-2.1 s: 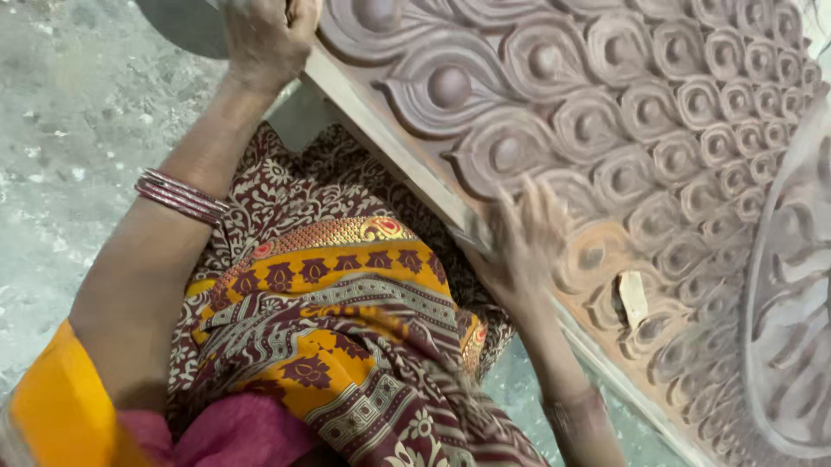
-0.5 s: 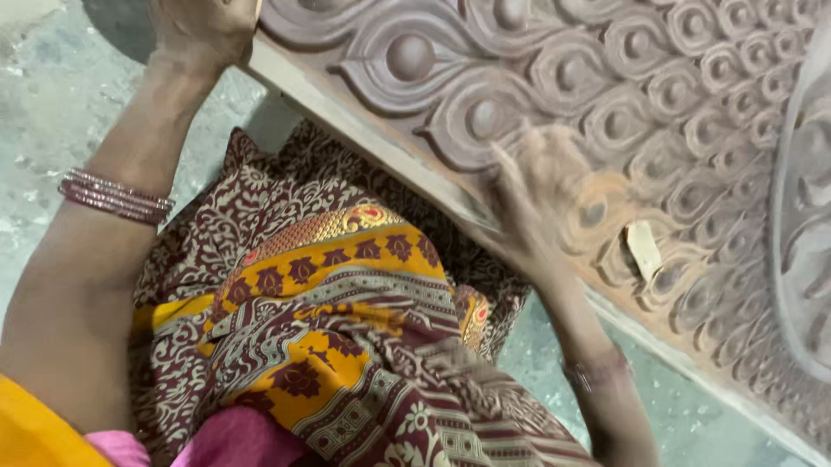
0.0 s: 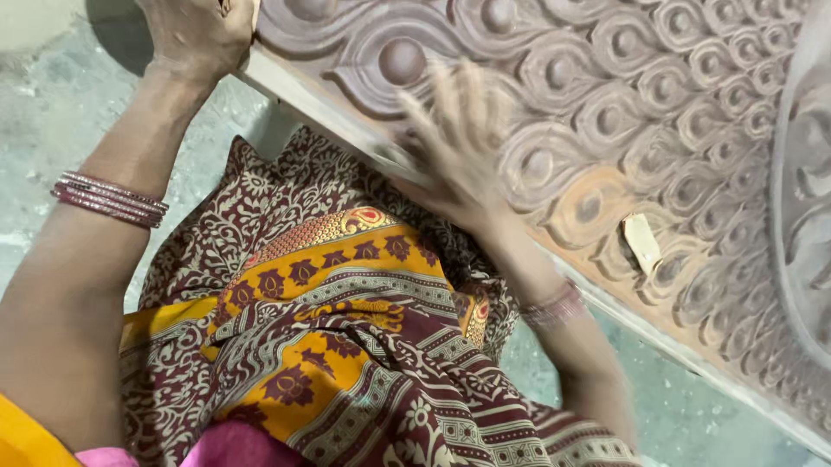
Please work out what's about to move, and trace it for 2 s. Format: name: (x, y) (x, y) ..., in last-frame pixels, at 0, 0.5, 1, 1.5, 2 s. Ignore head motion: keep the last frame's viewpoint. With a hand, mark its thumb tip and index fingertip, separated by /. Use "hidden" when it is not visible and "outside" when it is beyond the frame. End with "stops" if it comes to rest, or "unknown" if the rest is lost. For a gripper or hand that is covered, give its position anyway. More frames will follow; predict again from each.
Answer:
pale green sandpaper sheet: (405, 156) (438, 148) (445, 121) (474, 261) (437, 243)
right hand: (400, 177)/(420, 108) (433, 196)/(457, 141) (437, 179)/(483, 115) (445, 263)/(447, 228) (423, 255)/(419, 216)

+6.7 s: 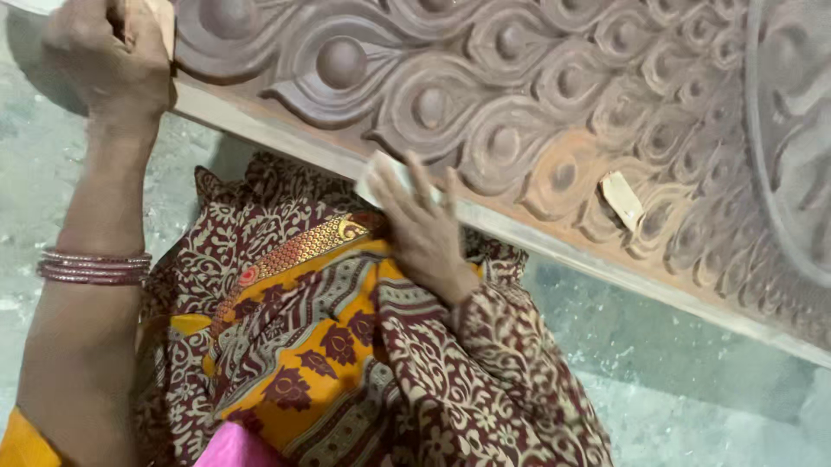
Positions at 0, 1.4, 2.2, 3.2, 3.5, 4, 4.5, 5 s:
pale green sandpaper sheet: (392, 185) (554, 142) stops
folded tan sandpaper strip: (622, 200) (624, 173) outside (578, 207) (599, 216) (427, 178) (475, 206) (452, 208)
left hand: (116, 7)/(118, 25) (222, 138)/(223, 133) outside (323, 198)/(325, 165) (262, 140)/(258, 111) (260, 98)/(251, 72) (105, 76)/(152, 54) outside/(103, 47)
right hand: (416, 223)/(398, 173) (643, 174)/(668, 159) outside (579, 219)/(587, 199) (610, 232)/(609, 216) (449, 202)/(437, 176) (486, 227)/(471, 205) (457, 233)/(438, 204)

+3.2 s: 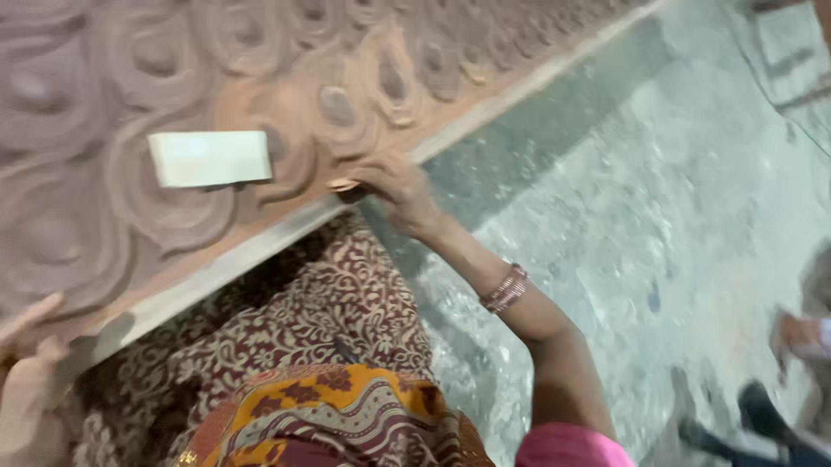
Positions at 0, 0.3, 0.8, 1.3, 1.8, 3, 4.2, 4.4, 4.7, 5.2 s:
folded tan sandpaper strip: (345, 185) (376, 178) (181, 255) (252, 245) (215, 269) (133, 286) (52, 276) (182, 259) (185, 252) (204, 263)
left hand: (94, 337)/(85, 302) outside outside outside outside (83, 334)/(25, 298) (144, 316)/(81, 276) (233, 289)/(196, 269) (188, 278)/(175, 264) (174, 277)/(152, 275)
right hand: (367, 188)/(355, 171) (402, 181)/(386, 171) (237, 253)/(197, 243) (289, 249)/(253, 244) (255, 277)/(209, 270) (190, 280)/(157, 270) (132, 303)/(90, 274) (247, 284)/(192, 263) (249, 273)/(204, 252) (263, 262)/(219, 246)

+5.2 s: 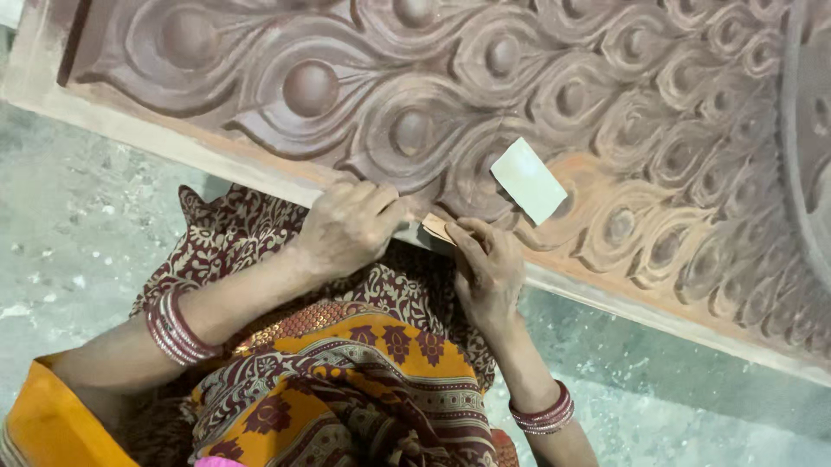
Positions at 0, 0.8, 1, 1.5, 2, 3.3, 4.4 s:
folded tan sandpaper strip: (438, 228) (424, 199) (420, 199) (418, 224) (406, 224) (450, 222) hidden
left hand: (406, 223)/(395, 212) (409, 245)/(423, 197) (397, 242)/(403, 203) (388, 245)/(396, 221) (394, 234)/(378, 228) (434, 230)/(432, 223) (334, 221)/(314, 222)
right hand: (458, 252)/(451, 223) (413, 244)/(414, 223) (419, 240)/(420, 221) (424, 283)/(430, 265) (413, 273)/(414, 260) (437, 258)/(444, 241) (350, 291)/(352, 255)

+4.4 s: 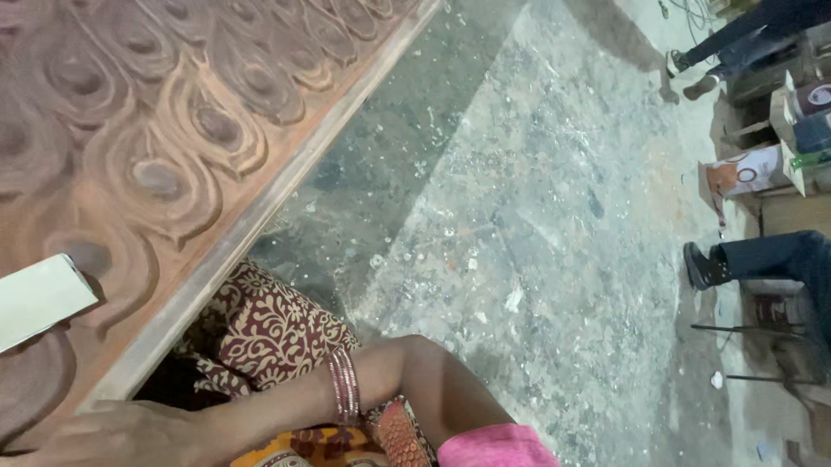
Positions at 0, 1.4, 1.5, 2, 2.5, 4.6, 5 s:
folded tan sandpaper strip: hidden (74, 375) (51, 390) (168, 339) (285, 279) (353, 201) (321, 231)
left hand: (54, 386)/(38, 405) (75, 369)/(71, 382) (47, 380)/(50, 375) (117, 383)/(96, 372) outside outside outside
right hand: outside/(7, 449) (65, 413)/(58, 409) (55, 421)/(45, 409) (211, 328)/(207, 329) (307, 286)/(290, 275) (363, 196)/(356, 193) (336, 222)/(327, 221)

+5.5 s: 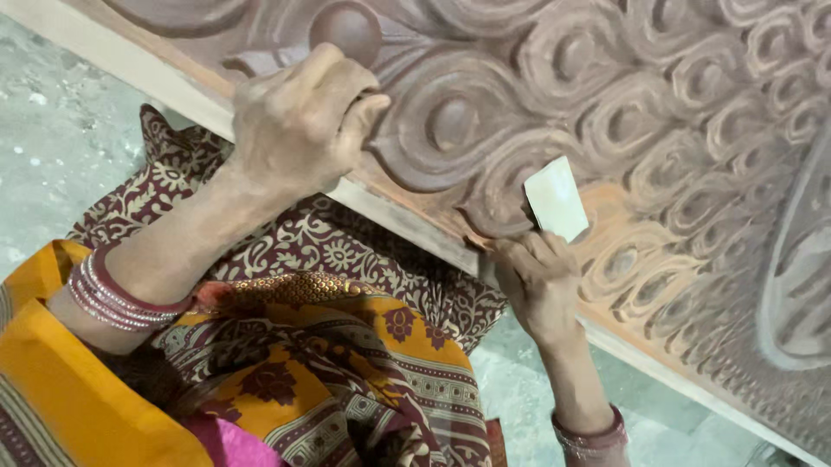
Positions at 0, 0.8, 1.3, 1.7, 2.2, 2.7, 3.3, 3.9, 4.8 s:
folded tan sandpaper strip: (483, 244) (367, 177) (291, 149) (249, 110) (173, 82) (192, 100) (165, 71) (135, 39) hidden
small crumpled sandpaper wad: hidden hidden (171, 81) (103, 57) (7, 30) (15, 40) (2, 22) (14, 25) hidden
left hand: (386, 94)/(361, 92) (315, 72)/(308, 66) outside outside outside outside outside outside outside
right hand: (491, 259)/(492, 238) (387, 207)/(390, 189) (320, 172)/(308, 156) (293, 154)/(296, 144) (198, 141)/(187, 95) (186, 120)/(140, 42) (150, 76)/(164, 69) (157, 63)/(165, 55) (483, 178)/(485, 190)

